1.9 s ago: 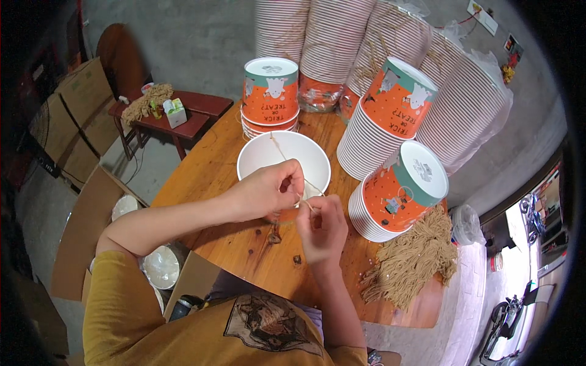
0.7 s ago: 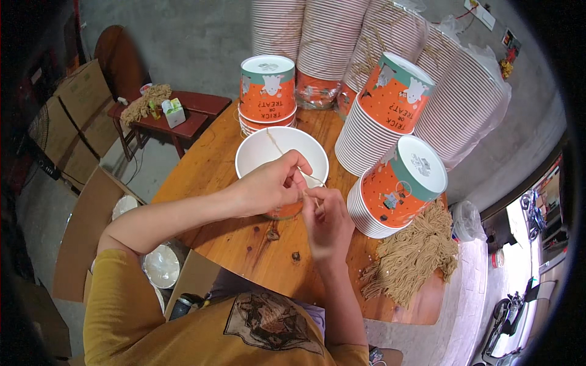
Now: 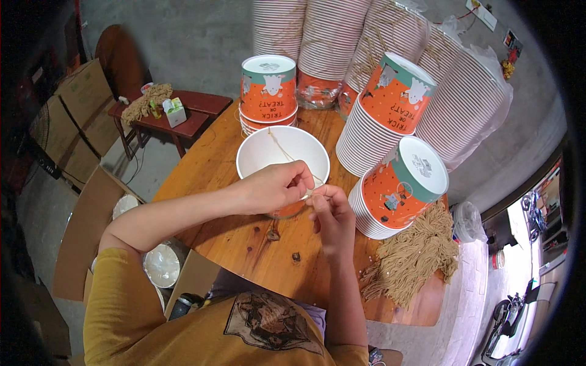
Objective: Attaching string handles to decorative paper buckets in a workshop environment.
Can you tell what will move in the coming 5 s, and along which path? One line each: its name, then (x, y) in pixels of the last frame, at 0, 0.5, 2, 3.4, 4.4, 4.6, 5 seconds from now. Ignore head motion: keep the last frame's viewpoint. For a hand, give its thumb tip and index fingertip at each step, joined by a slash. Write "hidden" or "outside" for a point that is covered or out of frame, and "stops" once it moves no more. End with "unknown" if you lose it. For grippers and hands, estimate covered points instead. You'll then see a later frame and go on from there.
orange Halloween paper bucket: (282, 160) (282, 160) (288, 163) (303, 178) (210, 125) (228, 135) (227, 108)
tan twine string: (315, 178) (315, 179) (314, 175) (334, 169) (239, 139) (251, 177) hidden
left hand: (303, 191)/(306, 187) (302, 192)/(300, 191) (282, 191)/(285, 185) (268, 214)/(271, 210) (190, 97)/(184, 84) (204, 123)/(201, 113) (173, 108)/(172, 109)
right hand: (316, 195)/(314, 192) (319, 194)/(315, 195) (317, 217)/(323, 209) (300, 179)/(304, 180) (238, 152)/(239, 158) (249, 158)/(243, 163) (234, 160)/(234, 151)

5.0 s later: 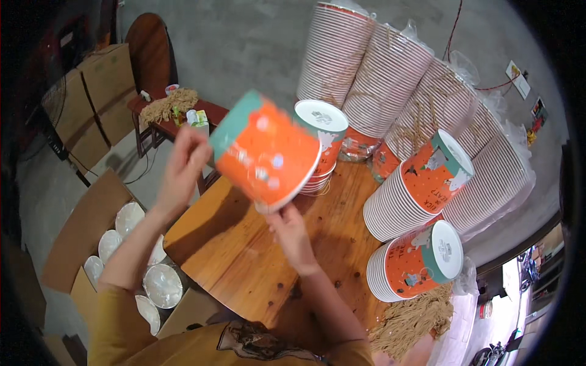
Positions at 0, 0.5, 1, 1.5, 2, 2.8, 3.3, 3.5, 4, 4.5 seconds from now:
orange Halloween paper bucket: (267, 152) (317, 132) (318, 139) stops
orange Halloween paper bucket: (423, 259) (423, 259) (423, 260) (435, 257) (469, 245) (327, 259) stops
tan twine string: hidden hidden hidden hidden hidden (423, 312) (358, 316) (340, 308) (361, 342) (364, 345)
left hand: (213, 148)/(210, 148) (321, 107)/(322, 102) (348, 256)/(355, 227) (384, 288)/(384, 244) (401, 310)/(415, 290) (331, 317)/(353, 314) (335, 322)/(338, 317) (305, 313)/(303, 312) (305, 325)/(307, 319) (308, 326)/(308, 322)
right hand: (269, 213)/(268, 201) (322, 202)/(321, 188) (430, 263)/(442, 254) (455, 257)/(462, 256) (494, 299)/(494, 291) (421, 308)/(424, 307) (367, 314)/(371, 311) (363, 309)/(366, 305) (320, 322)/(324, 307) (319, 318)/(316, 319)

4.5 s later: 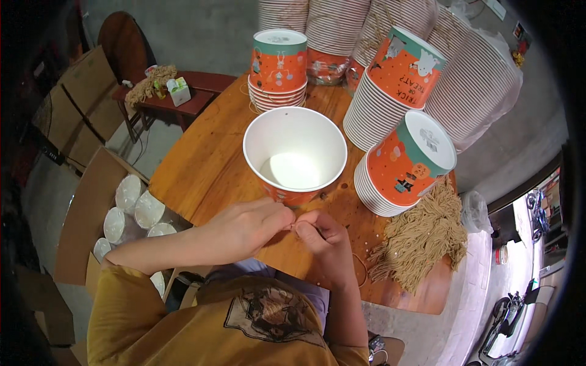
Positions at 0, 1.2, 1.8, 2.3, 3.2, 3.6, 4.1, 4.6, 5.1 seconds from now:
orange Halloween paper bucket: (295, 156) (296, 155) (290, 150) (283, 146) stops
tan twine string: (357, 258) (351, 262) (357, 260) (312, 169) (318, 168) (342, 232) (329, 172) (330, 173) (312, 175)
left hand: (283, 233)/(281, 226) (294, 194)/(303, 179) (309, 182)/(301, 180) (310, 174)/(315, 164) (320, 175)/(319, 181) (320, 173)/(322, 183) (320, 177)/(321, 188) (320, 177)/(323, 181) (312, 172)/(321, 166)
right hand: (297, 225)/(295, 229) (307, 200)/(315, 203) (314, 199)/(321, 200) (314, 174)/(313, 176) (320, 167)/(326, 168) (334, 169)/(338, 166) (341, 178)/(342, 168) (311, 189)/(323, 188) (314, 191)/(321, 179)

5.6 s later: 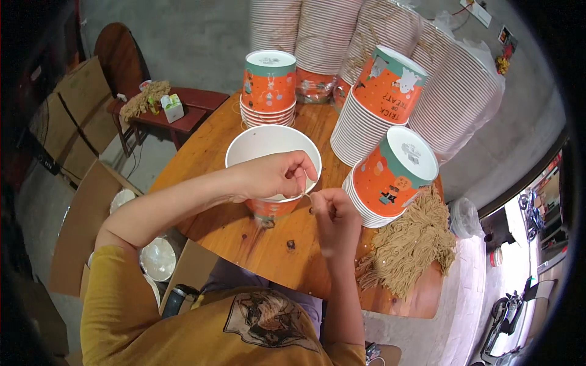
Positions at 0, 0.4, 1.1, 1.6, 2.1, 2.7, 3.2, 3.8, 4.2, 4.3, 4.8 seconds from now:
left hand: (301, 193)/(313, 182) (304, 194)/(315, 180) (304, 192)/(302, 189) (302, 193)/(300, 187) (305, 192)/(310, 179) (308, 189)/(309, 172) (308, 189)/(312, 172) (311, 191)/(313, 174) (307, 191)/(312, 177) (306, 190)/(311, 175) (311, 188)/(311, 174)

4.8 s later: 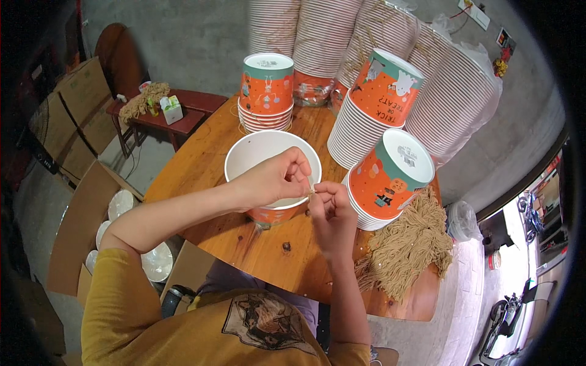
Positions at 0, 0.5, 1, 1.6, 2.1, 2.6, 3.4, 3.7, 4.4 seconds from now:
orange Halloween paper bucket: (272, 167) (272, 167) (272, 165) (270, 161) (274, 162) (275, 167) (286, 177) (286, 177) (262, 171)
tan twine string: (311, 189) (311, 193) (310, 197) (309, 201) (302, 197) (303, 200) (273, 186) (272, 186) (305, 166)
left hand: (307, 190)/(307, 177) (305, 195)/(310, 180) (297, 191)/(297, 189) (291, 186)/(293, 183) (293, 190)/(294, 184) (266, 208)/(272, 201) (259, 189)/(251, 186) (250, 180)/(242, 176) (255, 136)/(261, 136)
right hand: (312, 198)/(317, 190) (318, 195)/(317, 193) (316, 201)/(319, 199) (305, 211)/(317, 203) (301, 206)/(307, 202) (318, 198)/(321, 197) (280, 180)/(287, 179) (282, 180)/(290, 181) (340, 179)/(328, 176)

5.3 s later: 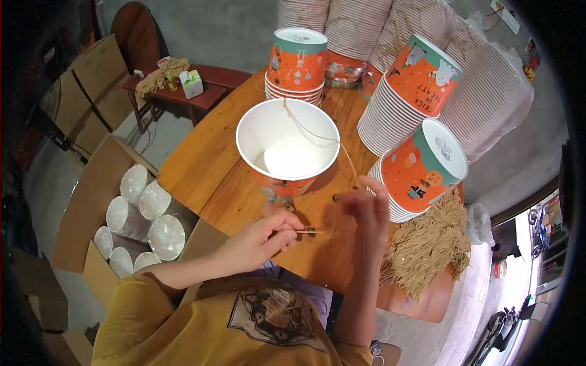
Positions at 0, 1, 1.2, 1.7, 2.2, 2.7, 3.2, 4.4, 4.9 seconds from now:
tan twine string: (346, 154) (336, 148) (327, 137) (327, 136) (303, 133) (303, 125) (307, 129) (332, 161) (331, 169)
left hand: (293, 235)/(299, 230) (276, 181)/(284, 172) (281, 185)/(292, 174) (286, 183)/(297, 168) (300, 178)/(295, 177) (308, 167)/(314, 155) (316, 168)/(317, 166) (326, 175)/(325, 178) (316, 173)/(320, 166)
right hand: (363, 194)/(364, 185) (298, 199)/(307, 200) (301, 195)/(312, 196) (297, 190)/(311, 193) (299, 192)/(311, 189) (311, 173)/(311, 173) (326, 175)/(327, 171) (318, 189)/(327, 187) (315, 191)/(319, 180)

